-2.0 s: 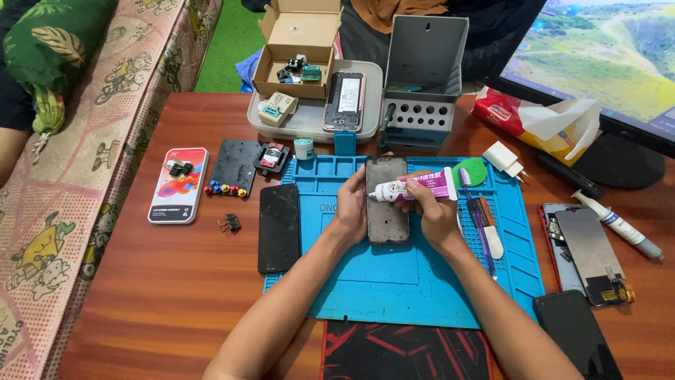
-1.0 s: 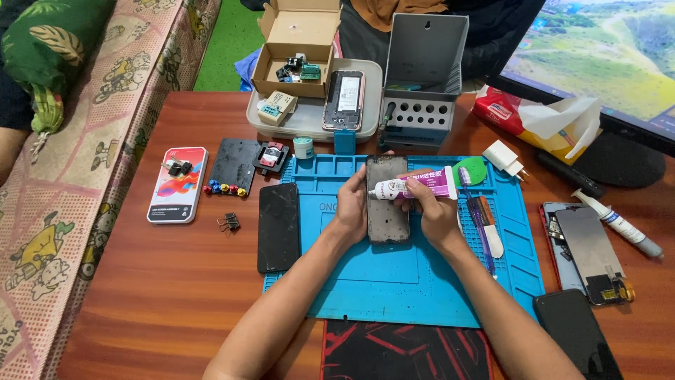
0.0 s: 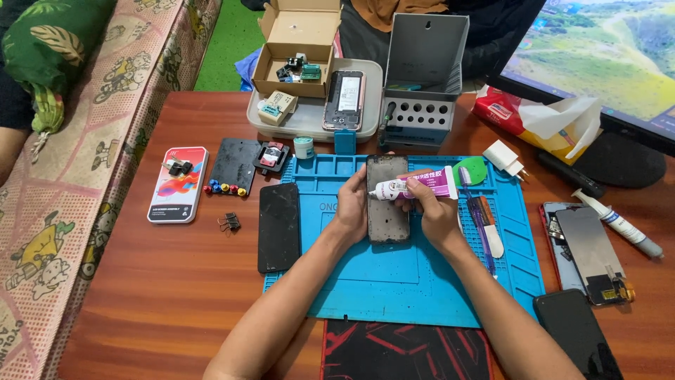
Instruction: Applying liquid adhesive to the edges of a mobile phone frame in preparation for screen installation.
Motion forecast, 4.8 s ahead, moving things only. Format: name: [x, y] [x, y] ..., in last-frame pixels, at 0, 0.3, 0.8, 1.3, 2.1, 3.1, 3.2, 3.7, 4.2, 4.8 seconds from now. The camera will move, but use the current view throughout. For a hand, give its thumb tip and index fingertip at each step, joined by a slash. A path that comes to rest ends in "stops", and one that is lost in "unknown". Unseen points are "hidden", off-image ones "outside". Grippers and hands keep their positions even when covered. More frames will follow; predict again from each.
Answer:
left hand: [366, 166]/[389, 167] [366, 165]/[390, 165] [366, 167]/[389, 167] [366, 166]/[390, 166] [364, 167]/[389, 165] [362, 162]/[388, 161] [362, 163]/[387, 161] [362, 160]/[389, 157] [358, 161]/[393, 159] [352, 161]/[390, 158]
right hand: [409, 179]/[399, 183] [408, 181]/[398, 188] [407, 184]/[396, 185] [408, 184]/[396, 185] [407, 184]/[395, 186] [406, 187]/[394, 188] [407, 187]/[394, 187] [404, 189]/[394, 190] stops

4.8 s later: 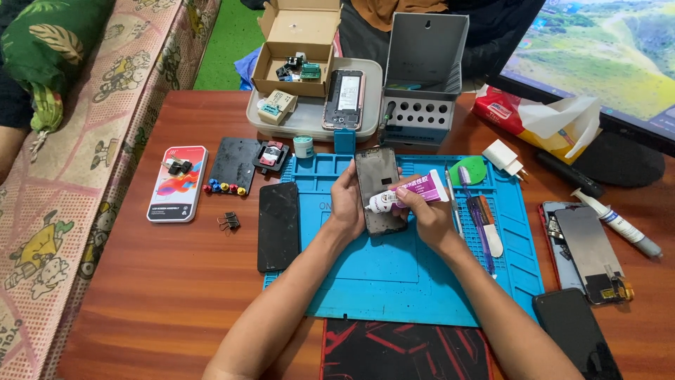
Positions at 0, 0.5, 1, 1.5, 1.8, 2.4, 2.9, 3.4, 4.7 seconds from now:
right hand: [400, 191]/[390, 189] [400, 192]/[391, 191] [399, 191]/[389, 191] [398, 194]/[390, 195] [397, 196]/[388, 196] [396, 196]/[388, 197] [397, 194]/[389, 196] [394, 199]/[387, 202] [394, 198]/[387, 203]

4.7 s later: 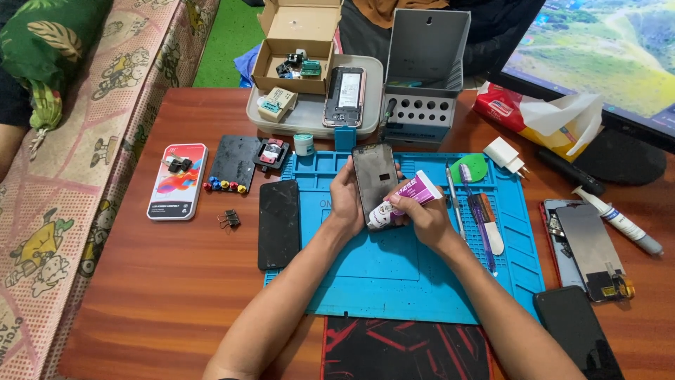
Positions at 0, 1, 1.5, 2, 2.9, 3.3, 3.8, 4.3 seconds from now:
gray phone frame: [379, 187] [378, 187] [385, 193] [390, 199] stops
purple and white glue tube: [404, 201] [403, 201] [424, 179] [431, 168] stops
left hand: [348, 157]/[387, 153] [348, 157]/[387, 153] [363, 161]/[394, 159] [369, 160]/[398, 164] [375, 158]/[407, 167] stops
right hand: [395, 196]/[388, 200] [390, 199]/[386, 204] [421, 172]/[404, 177] [428, 166]/[420, 148] [424, 170]/[415, 152] stops

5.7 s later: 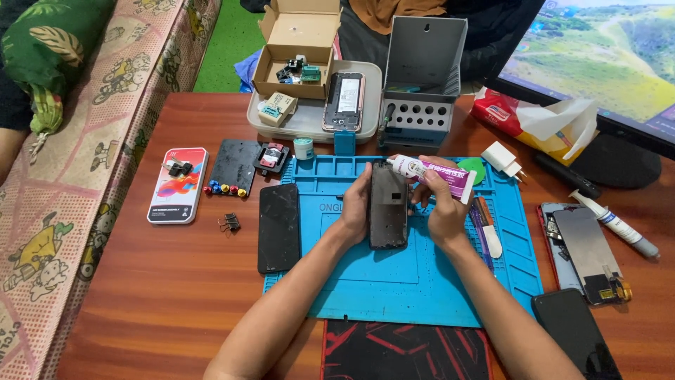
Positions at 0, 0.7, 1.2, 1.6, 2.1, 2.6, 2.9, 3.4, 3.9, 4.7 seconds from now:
purple and white glue tube: [432, 175] [436, 176] [436, 177] [441, 176] [442, 175] [447, 176] [444, 176] [445, 176] [447, 175] [453, 176]
left hand: [374, 162]/[406, 172] [372, 158]/[407, 164] [373, 159]/[406, 163] [370, 158]/[404, 158] stops
right hand: [430, 174]/[423, 158] [430, 173]/[425, 159] [430, 173]/[424, 160] [436, 170]/[430, 159] [438, 170]/[431, 160] [444, 168]/[437, 160] [441, 169]/[434, 161] [441, 168]/[434, 161] [442, 167]/[435, 160] [450, 165]/[443, 167]

